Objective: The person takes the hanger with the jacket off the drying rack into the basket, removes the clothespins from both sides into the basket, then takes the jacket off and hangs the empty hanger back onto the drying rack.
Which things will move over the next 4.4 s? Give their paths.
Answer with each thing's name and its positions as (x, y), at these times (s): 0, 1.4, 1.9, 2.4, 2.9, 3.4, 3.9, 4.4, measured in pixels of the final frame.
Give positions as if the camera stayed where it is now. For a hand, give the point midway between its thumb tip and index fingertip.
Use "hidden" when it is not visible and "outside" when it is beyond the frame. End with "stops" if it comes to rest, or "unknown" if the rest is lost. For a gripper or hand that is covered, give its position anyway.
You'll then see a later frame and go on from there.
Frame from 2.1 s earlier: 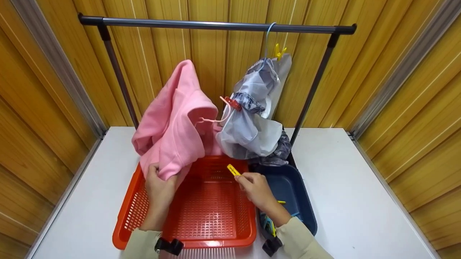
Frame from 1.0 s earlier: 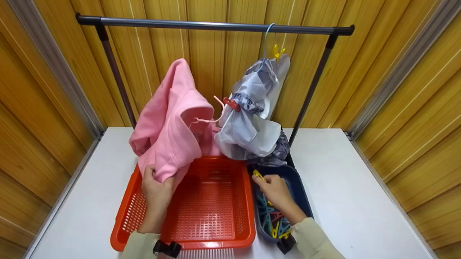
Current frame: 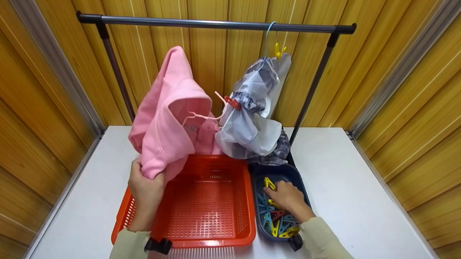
pink jacket: (169, 117) (172, 110) (178, 113) (182, 117) (183, 119) (184, 122) stops
pink wire hanger: (192, 115) (198, 120) (206, 129) (209, 136) (210, 140) (209, 142) (211, 142) (214, 139)
yellow clothespin: (269, 184) (261, 190) stops
left hand: (158, 164) (151, 163) (152, 166) (153, 167) (153, 169) (156, 169) (160, 173) (160, 178)
right hand: (274, 195) (251, 154) (237, 144) (234, 144) (232, 141) (233, 151) (235, 148) (237, 146)

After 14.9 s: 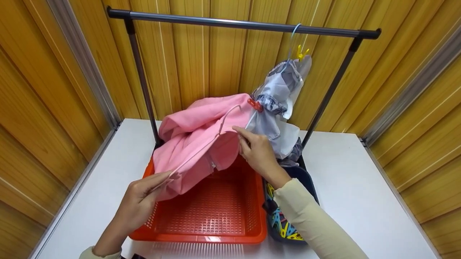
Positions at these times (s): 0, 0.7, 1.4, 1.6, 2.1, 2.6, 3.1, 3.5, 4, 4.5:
pink wire hanger: (214, 144) (207, 146) (193, 154) (186, 156) (172, 148) (172, 127) (168, 102) (164, 84) (163, 72) (167, 69)
left hand: (174, 181) (164, 184) (143, 189) (134, 189) (119, 186) (125, 168) (133, 144) (134, 127) (138, 113) (148, 105)
right hand: (239, 134) (239, 140) (243, 142) (243, 143) (248, 144) (249, 147) (248, 149) (247, 153) (248, 156) (247, 157)

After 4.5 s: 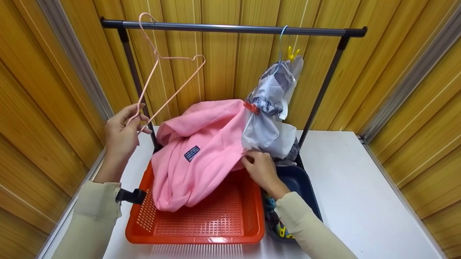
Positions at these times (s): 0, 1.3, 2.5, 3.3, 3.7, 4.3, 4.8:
pink jacket: (198, 150) (198, 141) (201, 143) (201, 139) (201, 136) stops
left hand: (145, 111) (224, 155) (168, 164) (166, 155) (167, 155) (176, 153) (184, 158)
right hand: (245, 159) (237, 149) (246, 141) (249, 146) (246, 149) (242, 150) (232, 150)

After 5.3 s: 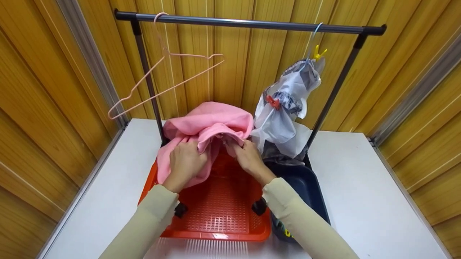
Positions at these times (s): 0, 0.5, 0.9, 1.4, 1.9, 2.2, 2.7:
left hand: (208, 149) (218, 144) (227, 148) (237, 157) (233, 148) (235, 143) (229, 135)

